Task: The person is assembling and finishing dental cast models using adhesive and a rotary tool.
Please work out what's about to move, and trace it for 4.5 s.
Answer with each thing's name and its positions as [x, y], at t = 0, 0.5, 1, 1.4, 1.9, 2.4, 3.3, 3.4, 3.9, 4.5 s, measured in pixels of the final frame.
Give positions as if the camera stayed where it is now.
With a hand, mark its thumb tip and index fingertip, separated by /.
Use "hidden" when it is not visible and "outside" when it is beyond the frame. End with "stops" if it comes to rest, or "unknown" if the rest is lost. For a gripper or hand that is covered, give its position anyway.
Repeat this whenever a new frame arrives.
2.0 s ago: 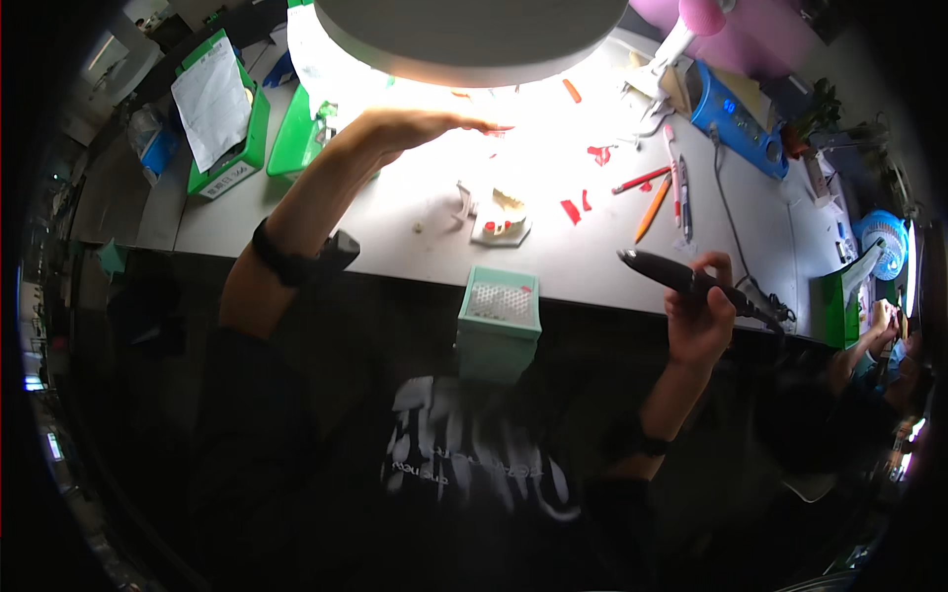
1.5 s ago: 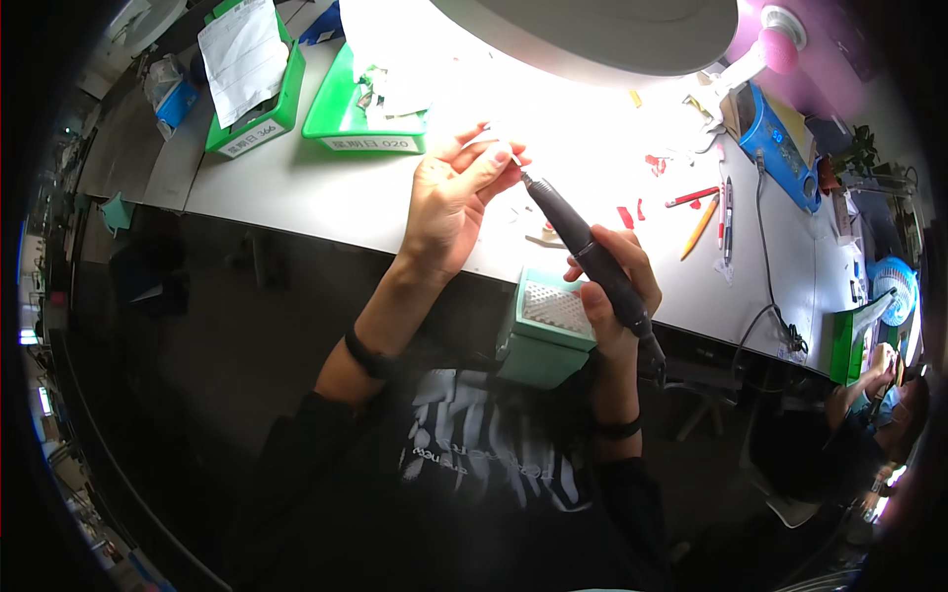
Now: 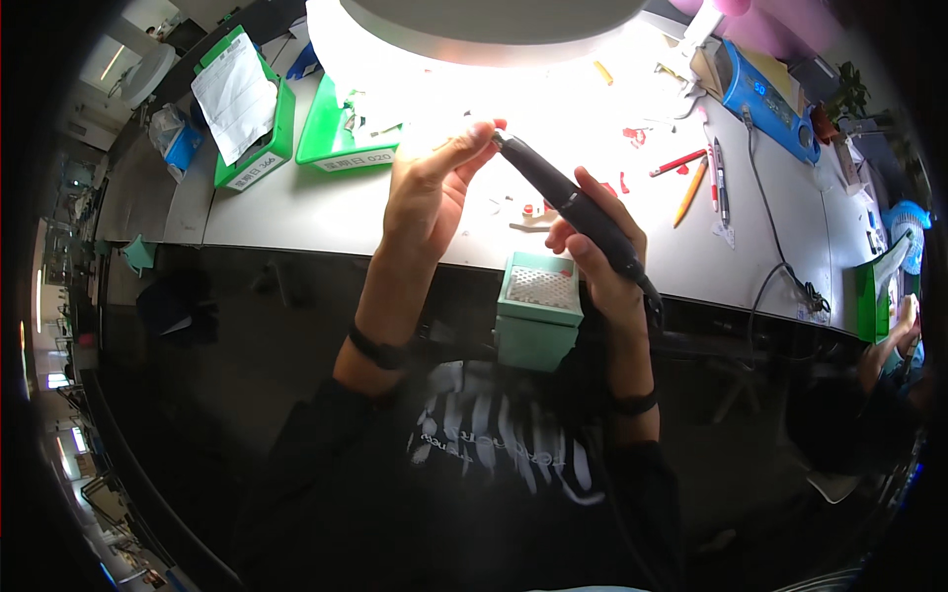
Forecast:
black rotary handpiece: [570, 203] [567, 203] [648, 192] [641, 222] [635, 231] stops
small grinding bur: [493, 135] [489, 140] [604, 143] [589, 183] [579, 219] [571, 225] stops
small white dental crown: hidden hidden hidden [496, 230] [548, 224] stops
left hand: [476, 127]/[484, 119] [511, 165]/[526, 140] [448, 207]/[446, 185] [483, 229]/[498, 226] [528, 219]/[539, 215] [529, 223]/[538, 222] stops
right hand: [569, 243]/[577, 167] [580, 232]/[580, 165] [684, 226]/[665, 175] [666, 218]/[617, 175] [641, 232]/[613, 206] [622, 229]/[602, 206] stops

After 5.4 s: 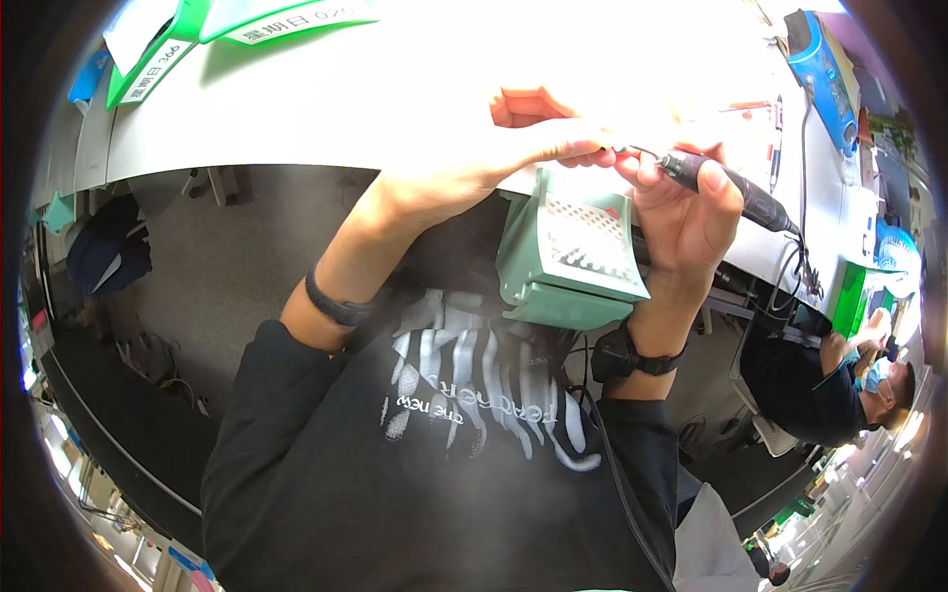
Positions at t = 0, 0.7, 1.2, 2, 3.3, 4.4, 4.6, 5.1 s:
black rotary handpiece: [723, 185] [802, 240] [803, 235] [789, 208] [790, 218] stops
small grinding bur: [633, 148] [743, 268] [761, 282] [753, 261] stops
small white dental crown: [613, 144] [590, 109] hidden hidden hidden hidden hidden hidden
plaster dental cast with teeth: [588, 131] [588, 131] [577, 120] [579, 126] [620, 116] [627, 137] [638, 131] [633, 138]
left hand: [585, 137]/[604, 134] [556, 121]/[569, 97] [560, 143]/[589, 117] [555, 137]/[563, 109] [582, 106]/[592, 58] [579, 153]/[606, 79] [575, 147]/[601, 95] [540, 144]/[567, 103]
right hand: [705, 177]/[683, 136] [804, 222]/[788, 233] [804, 220]/[794, 209] [781, 198]/[785, 209] [594, 145]/[641, 95] [592, 150]/[656, 117] [617, 147]/[678, 124] [673, 153]/[678, 143]

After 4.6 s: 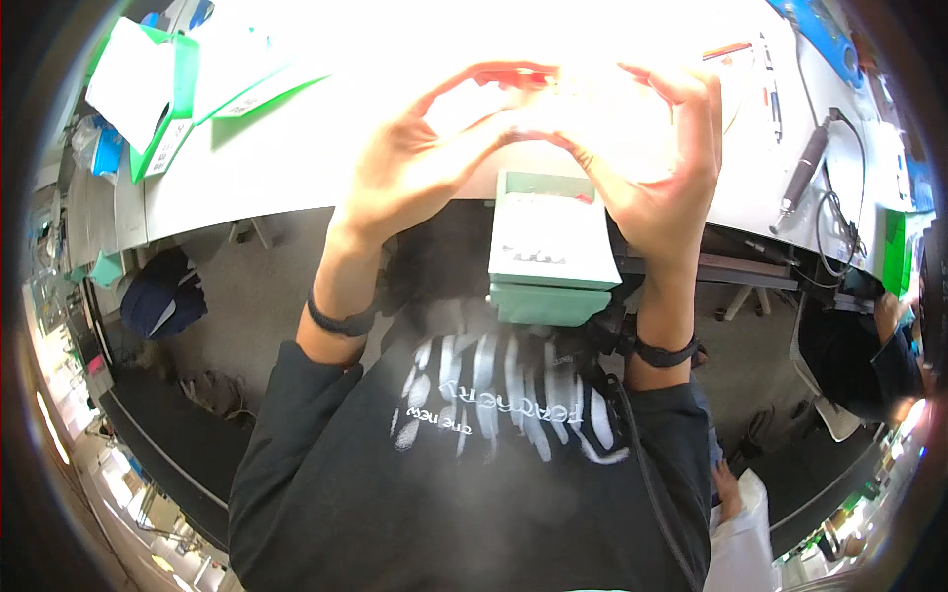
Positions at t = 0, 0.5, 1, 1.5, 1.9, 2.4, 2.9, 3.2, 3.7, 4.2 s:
small white dental crown: hidden hidden hidden hidden [521, 80] [545, 68] [540, 74] [543, 69] [536, 68] [554, 74]
plaster dental cast with teeth: [566, 107] [560, 115] [553, 125] [547, 135] stops
red articulating paper strip: hidden hidden [647, 62] [666, 77] [562, 66] [559, 70] [549, 82] [553, 83] [545, 81] [564, 87]
left hand: [522, 141]/[535, 83] [502, 147]/[518, 100] [506, 99]/[558, 91] [487, 80]/[468, 61] [511, 95]/[511, 83] [526, 91]/[531, 76] [531, 86]/[529, 71] [531, 85]/[530, 79] [535, 88]/[528, 89] [543, 92]/[546, 86]
right hand: [575, 129]/[625, 86] [659, 122]/[661, 110] [652, 76]/[659, 82] [682, 92]/[685, 87] [583, 83]/[582, 69] [570, 86]/[584, 86] [562, 96]/[571, 85] [561, 95]/[567, 83] [555, 98]/[553, 88] [572, 100]/[577, 85]

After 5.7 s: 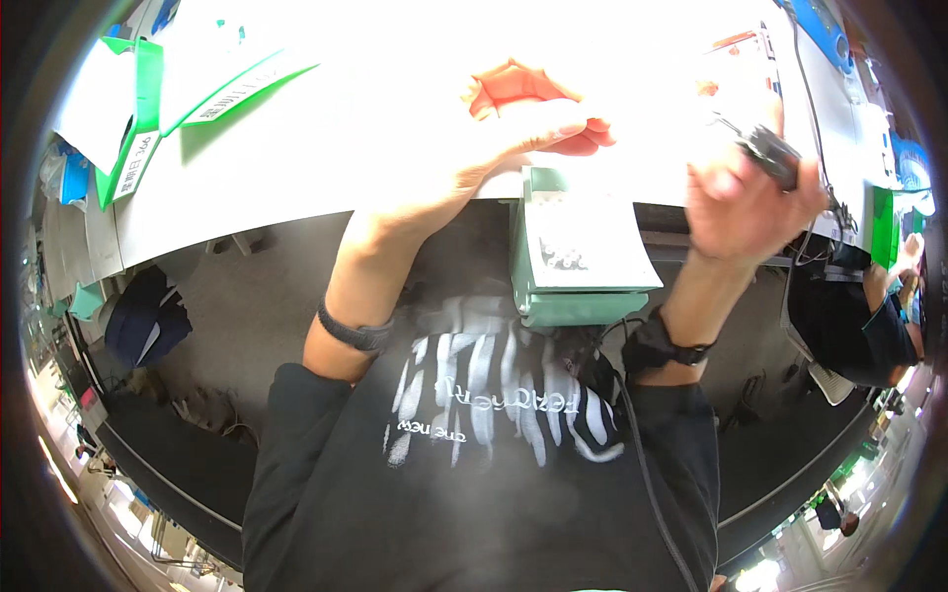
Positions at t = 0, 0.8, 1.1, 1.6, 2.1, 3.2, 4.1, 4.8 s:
black rotary handpiece: [770, 157] [743, 167] stops
small grinding bur: [720, 120] [672, 126] [653, 135] [655, 141] [652, 143] [654, 139] [658, 140] [659, 145]
small white dental crown: [595, 117] [617, 127] [624, 135] [626, 142] stops
left hand: [566, 144]/[596, 110] [564, 131]/[580, 111] [576, 136]/[581, 119] [586, 141]/[589, 126] [585, 139]/[585, 124] [589, 140]/[590, 119] stops
right hand: [820, 179]/[759, 99] [783, 197]/[720, 116] [751, 166]/[723, 131] [753, 166]/[721, 137] [750, 166]/[724, 134] [749, 161]/[724, 131] [750, 162]/[722, 130] [755, 165]/[725, 123]

